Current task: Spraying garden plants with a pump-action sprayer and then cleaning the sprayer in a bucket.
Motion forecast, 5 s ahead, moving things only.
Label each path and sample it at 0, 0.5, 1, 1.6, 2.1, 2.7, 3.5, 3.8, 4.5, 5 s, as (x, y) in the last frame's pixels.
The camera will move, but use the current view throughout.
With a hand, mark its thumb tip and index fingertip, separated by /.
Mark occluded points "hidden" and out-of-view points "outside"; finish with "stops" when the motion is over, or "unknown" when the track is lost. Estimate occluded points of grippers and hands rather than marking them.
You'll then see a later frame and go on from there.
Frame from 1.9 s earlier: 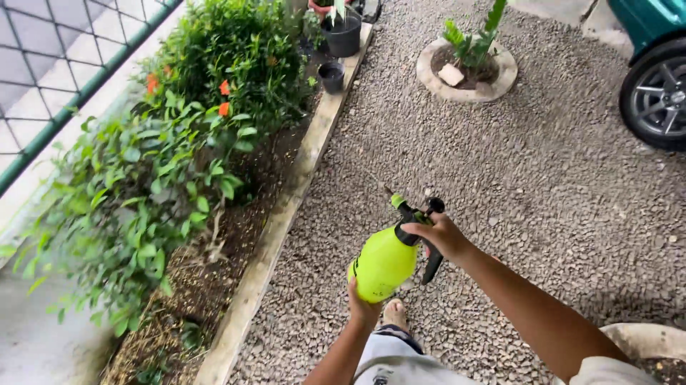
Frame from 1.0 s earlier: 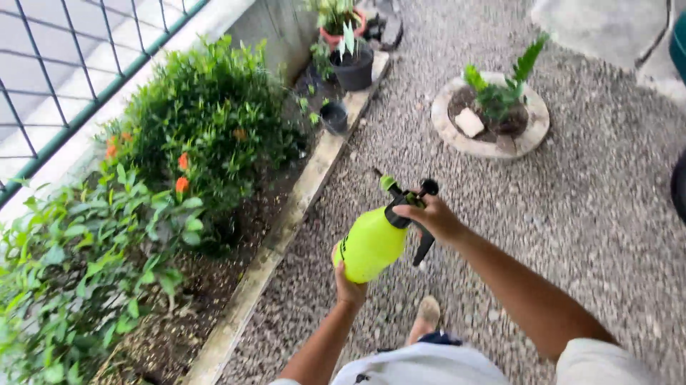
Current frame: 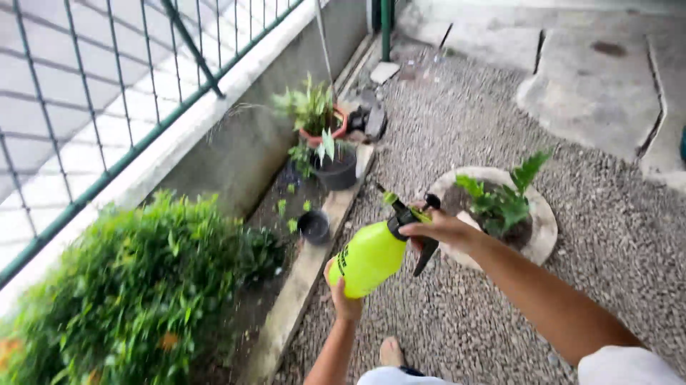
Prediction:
neon yellow sprayer bottle: (367, 259) (381, 174) (389, 103) (419, 49) outside outside outside outside outside outside
black and green sprayer pump head: (408, 218) (423, 148) (411, 61) (442, 14) outside outside outside outside outside outside
left hand: (339, 275)/(333, 252) (359, 188)/(353, 175) (370, 125)/(375, 124) (401, 62)/(411, 65) outside outside outside outside outside outside
right hand: (406, 228)/(409, 204) (423, 166)/(425, 141) (420, 71)/(414, 67) (439, 19)/(439, 12) outside outside outside outside outside outside

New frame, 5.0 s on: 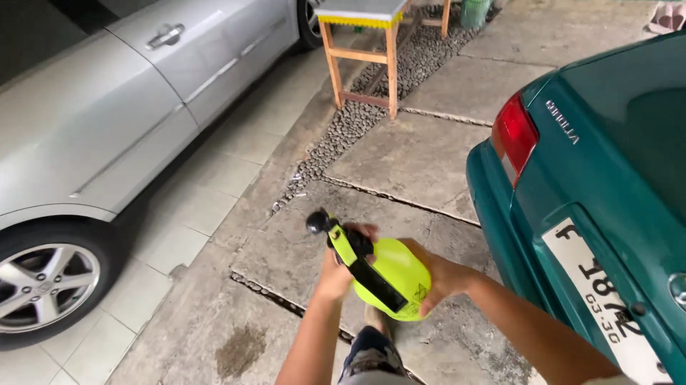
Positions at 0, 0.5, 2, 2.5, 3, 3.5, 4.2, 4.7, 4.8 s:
neon yellow sprayer bottle: (393, 279) (375, 147) outside outside outside outside outside outside outside
black and green sprayer pump head: (346, 244) (349, 114) outside outside outside outside outside outside outside
left hand: (374, 259)/(364, 234) (364, 122)/(362, 114) outside outside outside outside outside outside outside
right hand: (418, 308)/(388, 243) (376, 170)/(374, 131) outside outside outside outside outside outside outside

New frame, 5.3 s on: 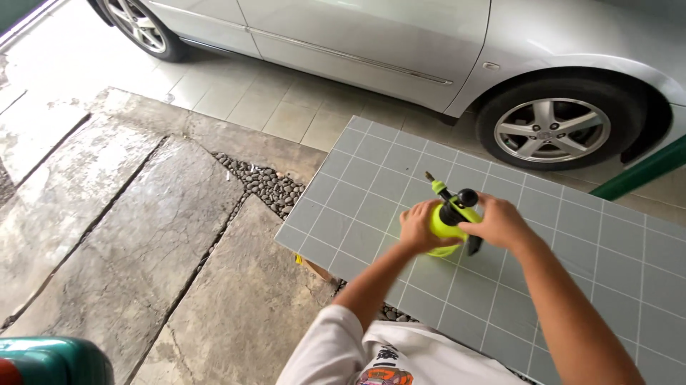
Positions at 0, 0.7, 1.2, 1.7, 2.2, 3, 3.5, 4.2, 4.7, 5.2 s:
neon yellow sprayer bottle: (444, 230) (462, 239) (463, 239) (460, 241) (453, 242) (460, 236) (460, 239) (460, 238) (459, 239) (453, 236)
black and green sprayer pump head: (457, 207) (468, 215) (471, 216) (467, 214) (465, 212) (475, 215) (463, 213) (476, 214) (475, 218) (474, 204)
left hand: (456, 244)/(436, 203) (477, 247)/(453, 207) (477, 249)/(462, 209) (474, 252)/(463, 214) (473, 247)/(462, 211) (470, 253)/(457, 212) (470, 256)/(457, 213) stops
right hand: (462, 227)/(468, 196) (471, 228)/(471, 203) (496, 199)/(503, 184) (481, 229)/(475, 193) (447, 217)/(474, 197) (493, 206)/(492, 195) (457, 200)/(448, 205) (491, 221)/(494, 205) (476, 187)/(471, 172) (472, 246)/(473, 237)

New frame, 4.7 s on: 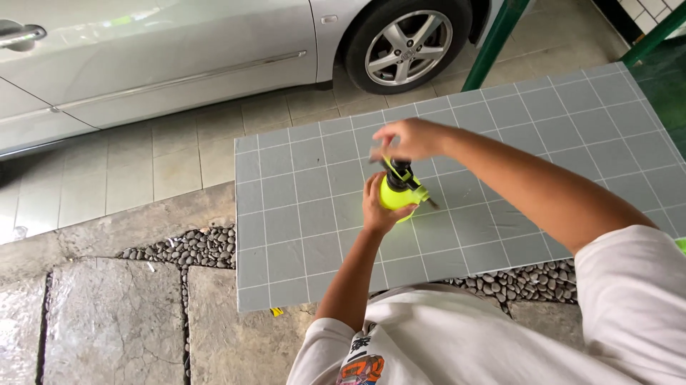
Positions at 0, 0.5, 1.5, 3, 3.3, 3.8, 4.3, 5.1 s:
neon yellow sprayer bottle: (399, 197) (392, 197) (397, 196) (458, 234) (578, 340) outside outside outside
black and green sprayer pump head: (401, 175) (392, 164) (499, 89) (496, 195) (496, 195) hidden hidden hidden
left hand: (414, 206)/(386, 174) (411, 206)/(383, 173) (411, 207)/(381, 174) (459, 265)/(459, 202) (552, 365)/(596, 308) outside outside outside
right hand: (384, 148)/(372, 136) (414, 201)/(409, 192) (514, 99)/(514, 91) (447, 274)/(489, 220) (576, 343)/(607, 311) outside outside unknown

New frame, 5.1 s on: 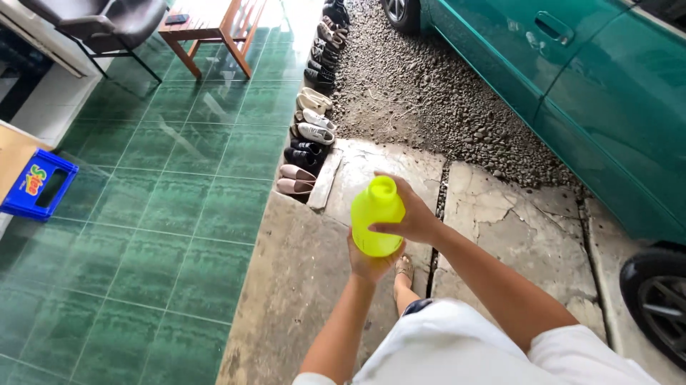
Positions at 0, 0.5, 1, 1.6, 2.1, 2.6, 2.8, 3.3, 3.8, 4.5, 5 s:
neon yellow sprayer bottle: (378, 218) (365, 112) (354, 32) outside outside outside outside outside outside outside outside
left hand: (350, 227)/(380, 215) (345, 129)/(368, 117) (337, 54)/(357, 44) (343, 4)/outside outside outside outside outside outside outside outside
right hand: (372, 229)/(378, 177) (357, 108)/(367, 74) (346, 33)/outside outside outside outside outside outside outside outside outside

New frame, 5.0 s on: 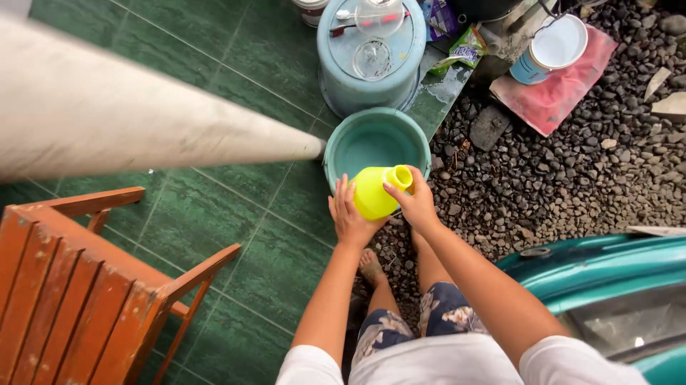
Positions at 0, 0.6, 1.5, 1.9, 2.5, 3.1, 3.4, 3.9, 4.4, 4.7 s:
neon yellow sprayer bottle: (378, 191) (369, 166) (369, 170) (370, 172) (373, 174) (375, 175) stops
left hand: (390, 215)/(350, 182) (375, 184)/(381, 151) (369, 177)/(380, 157) (371, 183)/(379, 159) (375, 192)/(380, 161) stops
right hand: (385, 186)/(394, 170) (412, 178)/(419, 164) (396, 206)/(394, 188) (393, 210)/(393, 189) (388, 214)/(391, 191) stops

